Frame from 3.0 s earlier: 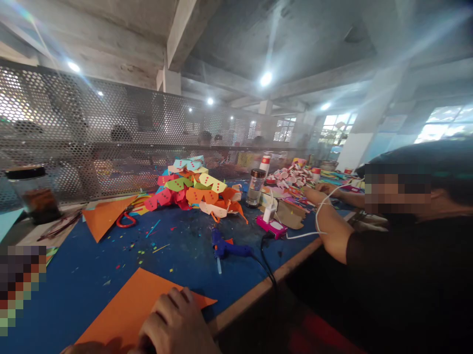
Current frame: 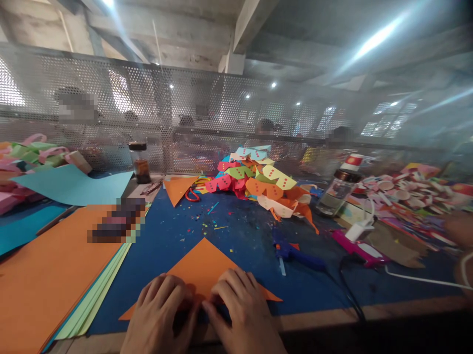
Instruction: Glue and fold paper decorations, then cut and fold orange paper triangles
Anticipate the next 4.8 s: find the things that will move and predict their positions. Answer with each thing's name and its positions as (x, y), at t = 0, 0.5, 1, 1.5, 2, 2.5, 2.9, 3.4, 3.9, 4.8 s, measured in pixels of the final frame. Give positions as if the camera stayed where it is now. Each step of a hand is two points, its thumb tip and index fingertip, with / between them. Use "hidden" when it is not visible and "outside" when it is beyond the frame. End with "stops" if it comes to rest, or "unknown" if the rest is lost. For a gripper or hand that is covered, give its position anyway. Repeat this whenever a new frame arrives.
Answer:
left hand: (190, 298)/(190, 300) (191, 299)/(191, 298) (191, 301)/(187, 303) (193, 304)/(188, 306) (193, 302)/(188, 305) (194, 303)/(188, 305) (196, 302)/(188, 306) (196, 303)/(189, 303) (197, 305)/(188, 306) (194, 307)/(186, 305)
right hand: (211, 296)/(214, 303) (210, 298)/(214, 303) (209, 296)/(215, 303) (212, 298)/(218, 305) (216, 301)/(221, 306) (223, 300)/(229, 305) (232, 299)/(238, 304) (247, 298)/(253, 304) (261, 295)/(265, 301) (285, 294)/(276, 290)

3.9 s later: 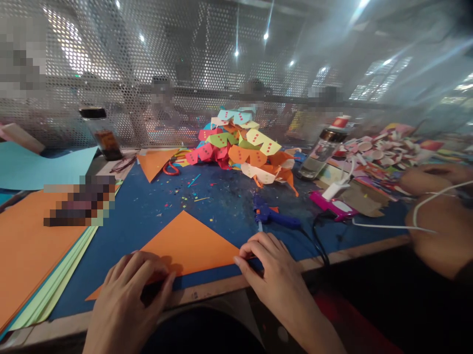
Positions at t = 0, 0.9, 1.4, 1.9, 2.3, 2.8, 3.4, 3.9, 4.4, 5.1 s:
left hand: (174, 273)/(167, 274) (172, 274)/(165, 273) (171, 273)/(167, 271) (161, 277)/(159, 274) (155, 278)/(149, 280) (147, 283)/(141, 279) (132, 288)/(128, 279) (118, 290)/(114, 283) unknown
right hand: (240, 255)/(243, 260) (263, 252)/(254, 250) (187, 272)/(188, 271) (187, 267)/(190, 274) (189, 265)/(191, 272) (189, 265)/(192, 272) (188, 266)/(192, 273) (190, 265)/(192, 272) (189, 265)/(191, 273) (154, 274)/(160, 277)

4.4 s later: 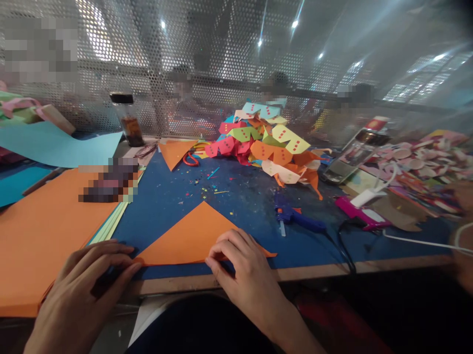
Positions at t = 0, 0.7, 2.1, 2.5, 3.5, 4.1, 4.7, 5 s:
right hand: (211, 255)/(214, 263) (178, 259)/(184, 262) (179, 256)/(178, 258) (186, 258)/(183, 259) (189, 259)/(185, 258) stops

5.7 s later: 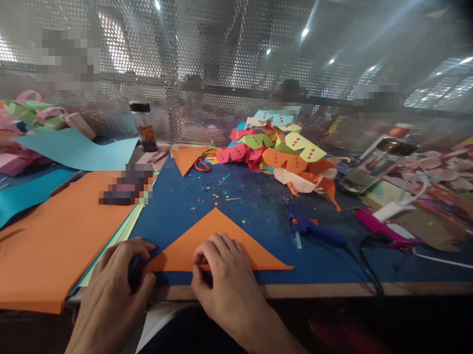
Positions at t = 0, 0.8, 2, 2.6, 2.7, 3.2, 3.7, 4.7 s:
left hand: (148, 264)/(147, 259) (164, 286)/(184, 276) (174, 281)/(193, 279) (174, 284)/(191, 280) (175, 282)/(192, 280) (174, 283)/(192, 278) (240, 308)/(255, 293) (258, 309)/(260, 280)
right hand: (203, 267)/(198, 266) (205, 267)/(198, 265) (230, 270)/(218, 267) (246, 271)/(234, 267) (247, 271)/(236, 267) (260, 271)/(249, 266) (258, 267)/(249, 268) (271, 266)/(264, 267)

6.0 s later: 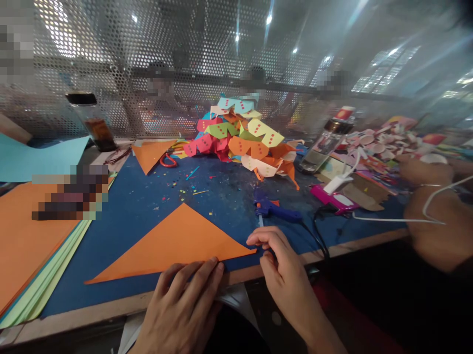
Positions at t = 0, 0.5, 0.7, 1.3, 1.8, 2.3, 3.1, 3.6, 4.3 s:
left hand: (218, 295)/(223, 265) (207, 295)/(218, 269) (195, 295)/(208, 270) (178, 283)/(194, 269) (180, 290)/(195, 277) (180, 288)/(196, 275) (173, 283)/(187, 273) (173, 282)/(179, 275) (170, 277)/(172, 277)
right hand: (268, 253)/(250, 246) (245, 261)/(229, 263) (244, 260)/(229, 264) (212, 260)/(212, 264) (213, 268)/(213, 272) (213, 270)/(214, 275) (216, 266)/(216, 274) (214, 265)/(217, 271) (216, 262)/(218, 270)

